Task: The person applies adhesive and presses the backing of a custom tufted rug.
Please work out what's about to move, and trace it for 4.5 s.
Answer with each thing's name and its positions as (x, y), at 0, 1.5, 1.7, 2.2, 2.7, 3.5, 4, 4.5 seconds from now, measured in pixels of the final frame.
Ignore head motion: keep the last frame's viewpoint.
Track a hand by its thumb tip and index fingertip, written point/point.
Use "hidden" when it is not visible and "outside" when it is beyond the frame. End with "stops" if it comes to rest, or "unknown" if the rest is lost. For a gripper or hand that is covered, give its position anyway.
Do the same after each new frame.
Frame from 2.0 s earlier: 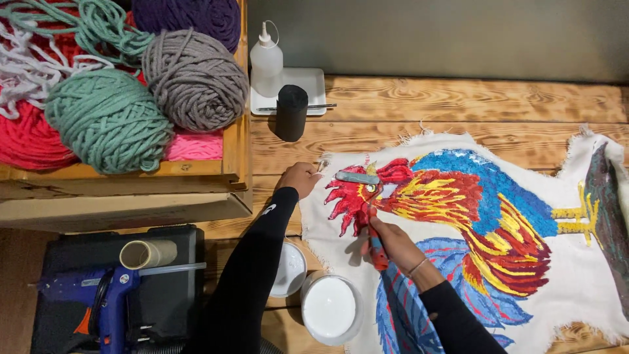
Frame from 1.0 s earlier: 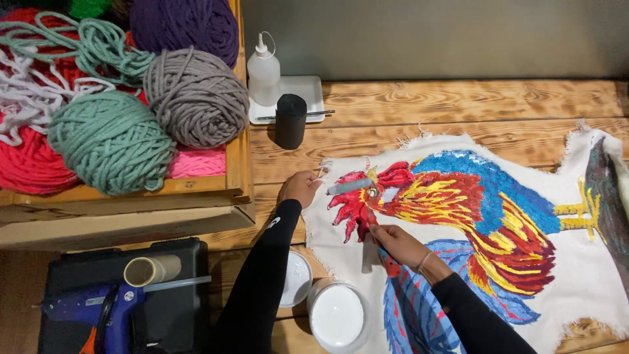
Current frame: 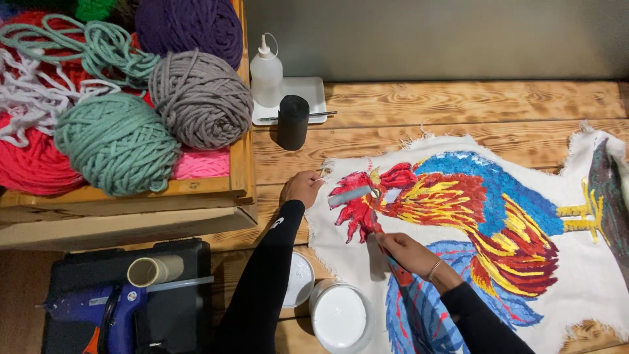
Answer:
small paint roller with red handle: (377, 227) (379, 249) (403, 272) outside outside (434, 282) (400, 226) (405, 224)
left hand: (322, 182)/(318, 182) (319, 237)/(314, 204) (313, 238)/(314, 205) (310, 238)/(311, 209) (306, 237)/(304, 212) (313, 220)/(310, 201) (311, 213)/(325, 191) (309, 213)/(325, 191)
right hand: (378, 235)/(380, 254) (384, 258)/(382, 271) (414, 284)/(403, 289) outside outside (448, 286)/(444, 311) (404, 236)/(403, 246) (407, 233)/(406, 244)

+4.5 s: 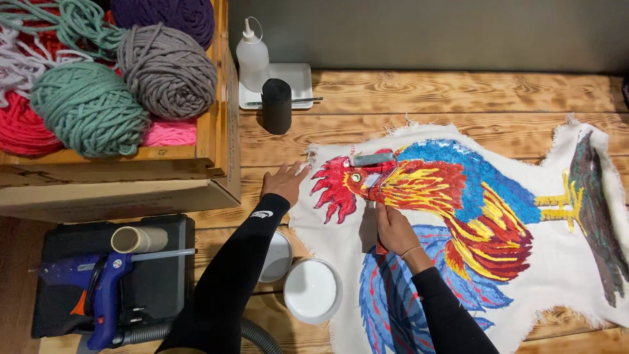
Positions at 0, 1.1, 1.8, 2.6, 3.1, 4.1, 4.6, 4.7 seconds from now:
small paint roller with red handle: (379, 198) (360, 205) (363, 203) (354, 202) (349, 212) (349, 218) stops
right hand: (380, 205)/(381, 218) (358, 213)/(368, 220) (365, 208)/(366, 228) (354, 208)/(354, 226) (349, 217)/(351, 234) (349, 227)/(360, 229) stops

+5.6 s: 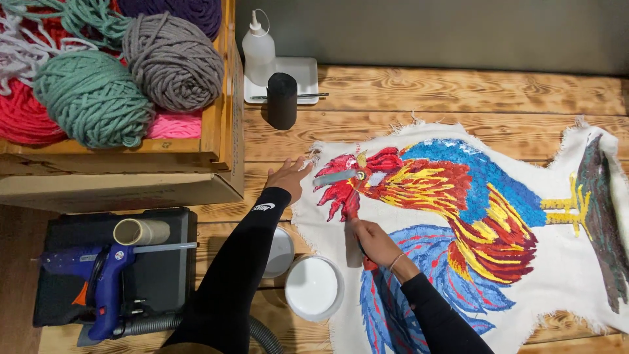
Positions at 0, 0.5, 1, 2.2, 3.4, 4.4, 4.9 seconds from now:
small paint roller with red handle: (353, 215) (376, 215) (375, 215) (387, 180) (374, 157) (386, 178) (398, 183)
right hand: (354, 221)/(357, 240) (378, 221)/(376, 242) (377, 221)/(375, 242) (389, 177)/(396, 199) (382, 161)/(389, 164) (397, 182)/(407, 185) (408, 189)/(422, 203)

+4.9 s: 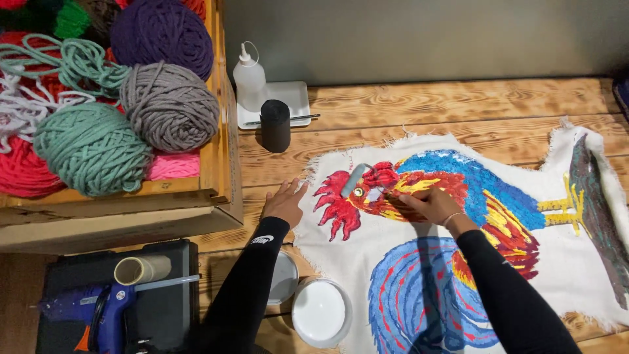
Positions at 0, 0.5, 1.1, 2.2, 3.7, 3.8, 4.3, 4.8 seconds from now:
small paint roller with red handle: (392, 194) (400, 199) (408, 215) (411, 346) (426, 270) (413, 256) (381, 227) (391, 225)
left hand: (292, 208)/(306, 183) (294, 207)/(305, 183) (289, 210)/(297, 187) (290, 300)/(285, 280) (279, 264)/(269, 248) (286, 259)/(278, 241) (277, 248)/(287, 220) (275, 247)/(290, 220)
right hand: (402, 199)/(417, 211) (411, 206)/(420, 214) (419, 219)/(433, 233) outside/(430, 340) (438, 276)/(426, 293) (423, 268)/(413, 279) (387, 241)/(388, 228) (396, 238)/(398, 225)

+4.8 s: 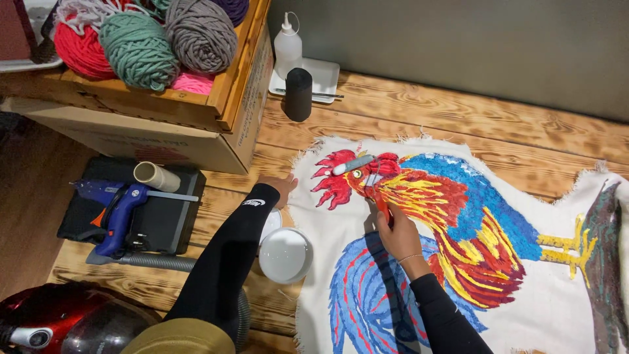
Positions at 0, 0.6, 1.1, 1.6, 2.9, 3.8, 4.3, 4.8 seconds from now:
small paint roller with red handle: (379, 202) (369, 205) (367, 209) (373, 211) (365, 197) (380, 210) (373, 204) (368, 206)
right hand: (380, 213)/(387, 204) (370, 218)/(375, 209) (368, 222)/(373, 213) (374, 225)/(378, 218) (365, 212)/(368, 206) (380, 224)/(383, 215) (374, 218)/(377, 211) (369, 219)/(372, 215)

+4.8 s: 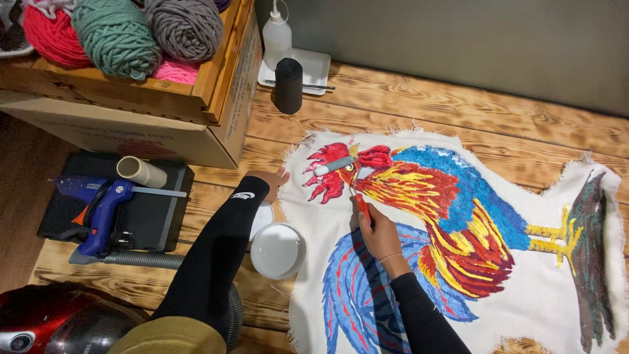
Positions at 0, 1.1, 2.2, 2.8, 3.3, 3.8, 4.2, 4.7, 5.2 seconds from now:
small paint roller with red handle: (360, 201) (392, 205) (403, 213) (409, 215) (414, 206) (418, 187) (408, 193) (428, 201) (434, 198)
right hand: (361, 213)/(364, 209) (395, 221)/(398, 215) (405, 224)/(409, 218) (411, 228)/(414, 228) (418, 214)/(422, 202) (423, 194)/(425, 190) (413, 204)/(417, 191) (431, 210)/(437, 199) (436, 205)/(437, 209)

